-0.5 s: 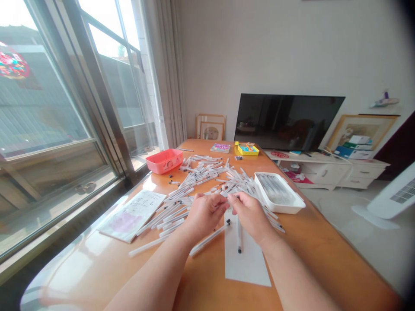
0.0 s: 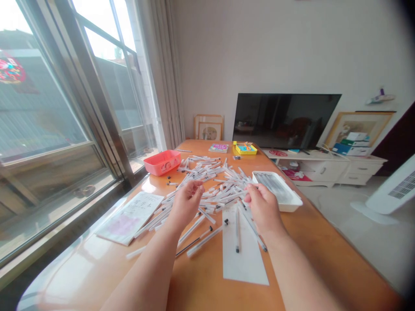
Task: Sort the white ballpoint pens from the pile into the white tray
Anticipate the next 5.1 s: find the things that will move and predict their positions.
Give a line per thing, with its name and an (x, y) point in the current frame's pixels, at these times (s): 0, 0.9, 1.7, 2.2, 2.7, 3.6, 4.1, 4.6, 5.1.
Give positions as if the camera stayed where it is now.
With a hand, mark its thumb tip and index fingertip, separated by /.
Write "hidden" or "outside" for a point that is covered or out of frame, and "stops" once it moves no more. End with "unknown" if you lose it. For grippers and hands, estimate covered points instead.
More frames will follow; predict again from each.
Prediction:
white ballpoint pen: (250, 190) (253, 188) (241, 195) (229, 189) (218, 191) (211, 194) (211, 193) (206, 190) (226, 190)
left hand: (204, 188)/(204, 185) (211, 211)/(213, 212) (208, 185)/(206, 182) (211, 189)/(210, 188) (205, 183)/(203, 182) (206, 184)/(206, 184) (205, 183)/(204, 183) (193, 179)/(191, 179) (213, 191)/(210, 193)
right hand: (250, 184)/(245, 191) (254, 183)/(251, 191) (246, 184)/(245, 186) (248, 184)/(247, 188) (231, 194)/(233, 196) (218, 206)/(216, 207) (217, 201)/(216, 204) (226, 198)/(227, 208) (229, 190)/(225, 191)

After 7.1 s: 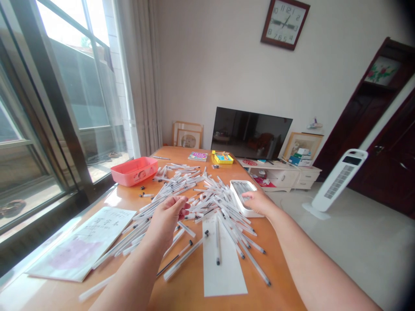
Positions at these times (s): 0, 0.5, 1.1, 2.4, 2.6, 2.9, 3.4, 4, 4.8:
white ballpoint pen: hidden hidden hidden hidden hidden hidden (200, 203) (195, 208) (160, 199)
left hand: (188, 197)/(187, 203) (187, 197)/(185, 201) (172, 191)/(172, 194) (163, 191)/(161, 193) (166, 192)/(166, 194) (172, 193)/(172, 197) (175, 194)/(174, 198) (197, 206)/(197, 213) (156, 190)/(161, 191)
right hand: (246, 204)/(242, 197) (245, 200)/(243, 193) (209, 224)/(206, 225) (206, 219)/(205, 219) (207, 213)/(205, 213) (207, 210)/(200, 206) (204, 205)/(199, 203) (204, 198)/(205, 196) (194, 206)/(193, 207)

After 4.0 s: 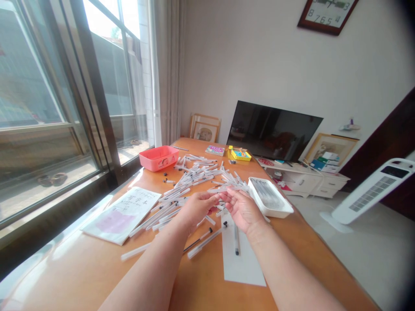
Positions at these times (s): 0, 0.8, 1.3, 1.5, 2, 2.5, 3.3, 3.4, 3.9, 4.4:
white ballpoint pen: (219, 197) (186, 185) (186, 185) (185, 186) (201, 196) (205, 198) (207, 195) (212, 197) (226, 201) (230, 200)
translucent white pen barrel: hidden hidden hidden hidden (204, 210) (227, 237) (213, 265) stops
thin pen refill: hidden hidden (220, 183) (219, 183) (221, 176) (224, 199) (239, 193) (245, 185) stops
left hand: (223, 195)/(222, 203) (184, 176)/(186, 177) (183, 175)/(185, 177) (182, 175)/(185, 177) (201, 182)/(203, 186) (207, 188)/(209, 191) (211, 187)/(213, 186) (217, 190)/(219, 188) (231, 200)/(234, 203) (232, 202)/(236, 206)
right hand: (228, 189)/(228, 188) (214, 196)/(213, 197) (214, 199)/(212, 200) (212, 201)/(210, 201) (220, 179)/(220, 176) (229, 199)/(234, 197) (236, 196)/(237, 197) (241, 192)/(241, 189) (253, 184)/(253, 184) (241, 191)/(239, 189)

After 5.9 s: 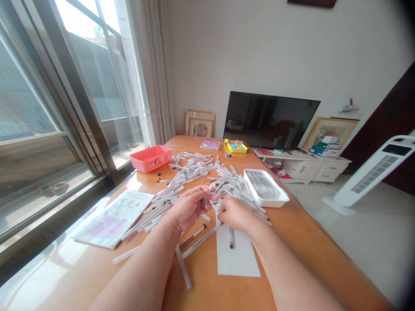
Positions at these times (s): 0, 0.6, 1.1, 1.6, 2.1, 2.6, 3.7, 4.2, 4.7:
white ballpoint pen: (207, 198) (216, 198) (217, 198) stops
left hand: (209, 190)/(214, 190) (216, 194)/(220, 199) (217, 196)/(221, 202) (218, 196)/(222, 203) (219, 198)/(223, 204) (218, 198)/(223, 204) (223, 203)/(224, 209) stops
right hand: (223, 217)/(223, 217) (226, 189)/(225, 187) (226, 190)/(224, 189) (225, 192)/(224, 190) (225, 193)/(224, 192) (226, 194)/(225, 193) (224, 194)/(233, 204) (224, 193)/(228, 201) (224, 191)/(228, 200)

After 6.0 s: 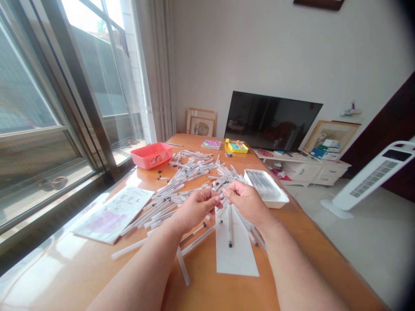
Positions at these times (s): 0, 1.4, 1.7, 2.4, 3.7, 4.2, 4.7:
white ballpoint pen: (221, 197) (224, 193) (225, 193) (234, 186) (225, 180) (211, 183) (209, 186)
left hand: (225, 199)/(223, 206) (220, 200)/(220, 207) (224, 202)/(219, 206) (204, 187)/(204, 185) (203, 180)/(202, 177) (194, 178)/(193, 178) (198, 179)/(195, 179)
right hand: (224, 190)/(228, 197) (232, 179)/(234, 190) (231, 180)/(235, 192) (245, 174)/(241, 182) (243, 177)/(242, 181) (231, 182)/(232, 184) (220, 190)/(223, 190)

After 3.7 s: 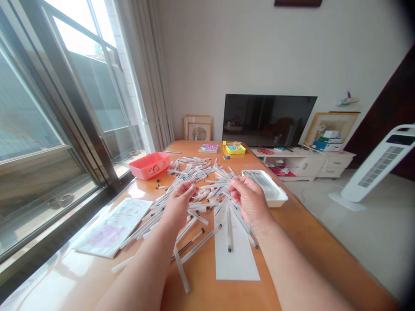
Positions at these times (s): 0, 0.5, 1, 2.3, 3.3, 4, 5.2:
white ballpoint pen: (217, 185) (204, 188) (202, 192) (200, 197) (219, 186) (240, 163) (254, 179)
left hand: (197, 186)/(196, 183) (189, 185)/(188, 185) (192, 185)/(190, 186) (192, 186)/(190, 187) (202, 192)/(201, 191) (202, 189)/(201, 191) (194, 187)/(193, 188)
right hand: (233, 180)/(234, 184) (222, 187)/(224, 188) (213, 195)/(216, 194) (204, 203)/(202, 200) (211, 191)/(209, 189) (239, 175)/(236, 177) (259, 184)/(260, 186)

